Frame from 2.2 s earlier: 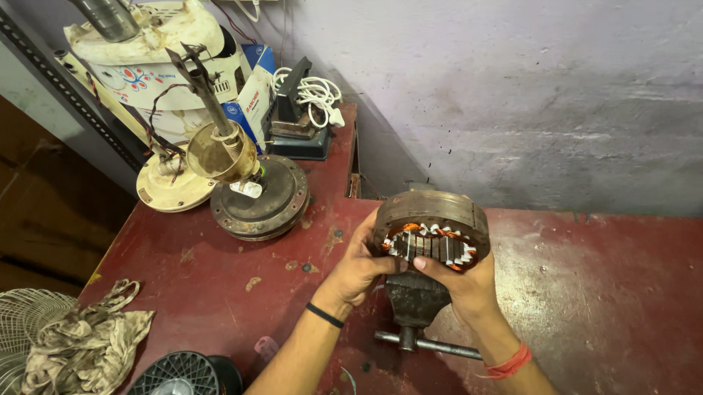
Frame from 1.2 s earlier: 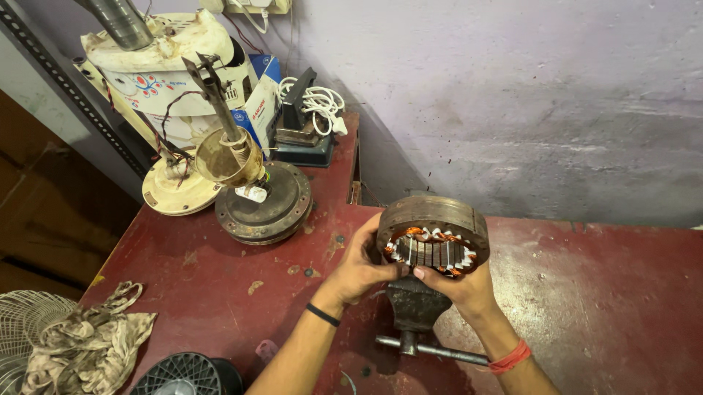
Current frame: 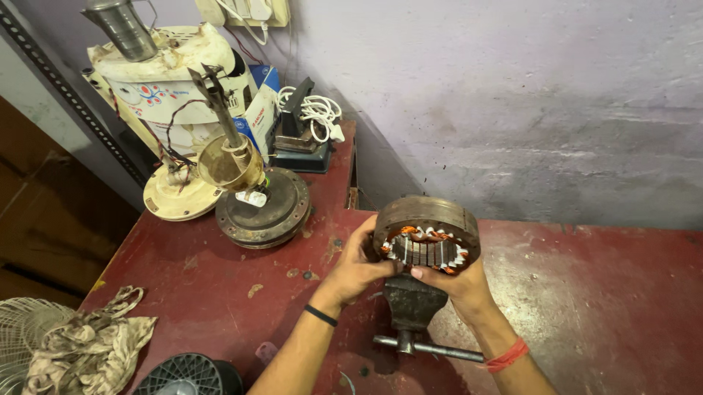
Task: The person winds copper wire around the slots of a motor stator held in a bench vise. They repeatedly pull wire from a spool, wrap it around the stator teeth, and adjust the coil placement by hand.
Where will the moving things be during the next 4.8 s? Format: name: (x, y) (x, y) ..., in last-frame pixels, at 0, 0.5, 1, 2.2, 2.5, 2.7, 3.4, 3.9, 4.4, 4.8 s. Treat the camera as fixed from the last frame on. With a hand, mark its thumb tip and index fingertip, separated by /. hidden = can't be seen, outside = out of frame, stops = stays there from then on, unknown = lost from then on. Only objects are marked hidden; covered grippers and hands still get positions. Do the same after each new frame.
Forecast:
black plastic wire spool: (185, 379) (185, 379) (185, 379) (185, 379) (185, 379) (185, 379) (185, 379) (185, 379) (185, 379) (200, 388)
left hand: (397, 269)/(397, 217) (395, 273)/(396, 216) (397, 274)/(402, 220) (400, 277)/(406, 228) (397, 276)/(402, 225) (397, 281)/(400, 230) (401, 282)/(400, 226) (405, 281)/(404, 230) (319, 390)/(293, 300) outside/(217, 341)
right hand: (413, 270)/(424, 231) (411, 272)/(419, 236) (411, 275)/(418, 242) (412, 274)/(418, 242) (409, 275)/(418, 239) (409, 282)/(419, 249) (412, 280)/(421, 244) (414, 281)/(420, 249) (483, 345)/(510, 304) outside

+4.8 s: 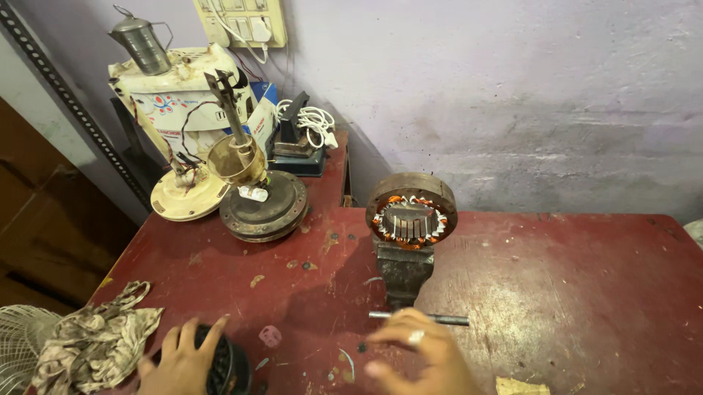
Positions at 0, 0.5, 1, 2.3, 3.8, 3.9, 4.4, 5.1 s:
black plastic wire spool: (207, 366) (257, 349) (241, 386) (223, 362) stops
thin copper wire strand: hidden hidden (419, 327) (375, 251) (408, 291) (426, 310) (394, 282) (387, 282)
left hand: (220, 380)/(224, 317) (213, 338)/(258, 266) (208, 393)/(247, 313) (369, 254)/(355, 182) (382, 235)/(383, 199) stops
right hand: (372, 371)/(372, 340) (347, 362)/(335, 326) (422, 338)/(417, 346) (377, 253)/(391, 245) (422, 307)/(423, 307) (438, 326)/(439, 326) (396, 298)/(404, 293) (392, 337)/(391, 332)

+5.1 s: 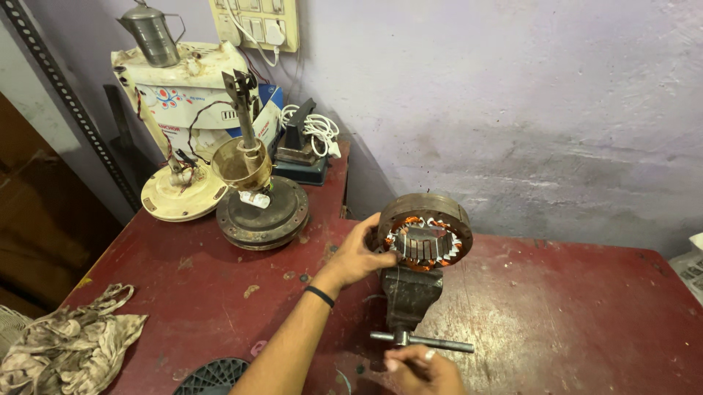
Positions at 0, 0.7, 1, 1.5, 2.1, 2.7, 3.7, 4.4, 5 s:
thin copper wire strand: (394, 307) (403, 310) (406, 305) (421, 284) (431, 267) (410, 251) (427, 248) (408, 243) (411, 244)
left hand: (397, 258)/(400, 217) (397, 259)/(402, 220) (400, 261)/(402, 222) (399, 261)/(400, 216) (400, 268)/(395, 213) (405, 264)/(390, 262) (411, 270)/(415, 285) (410, 249)/(411, 271) (412, 247)/(415, 248)
right hand: (394, 364)/(393, 359) (446, 382)/(440, 368) (441, 325)/(432, 307) (435, 308)/(434, 297) (448, 274)/(446, 263) (423, 253)/(418, 242) (496, 216)/(489, 214) (425, 243)/(411, 228) (426, 223)/(418, 216)

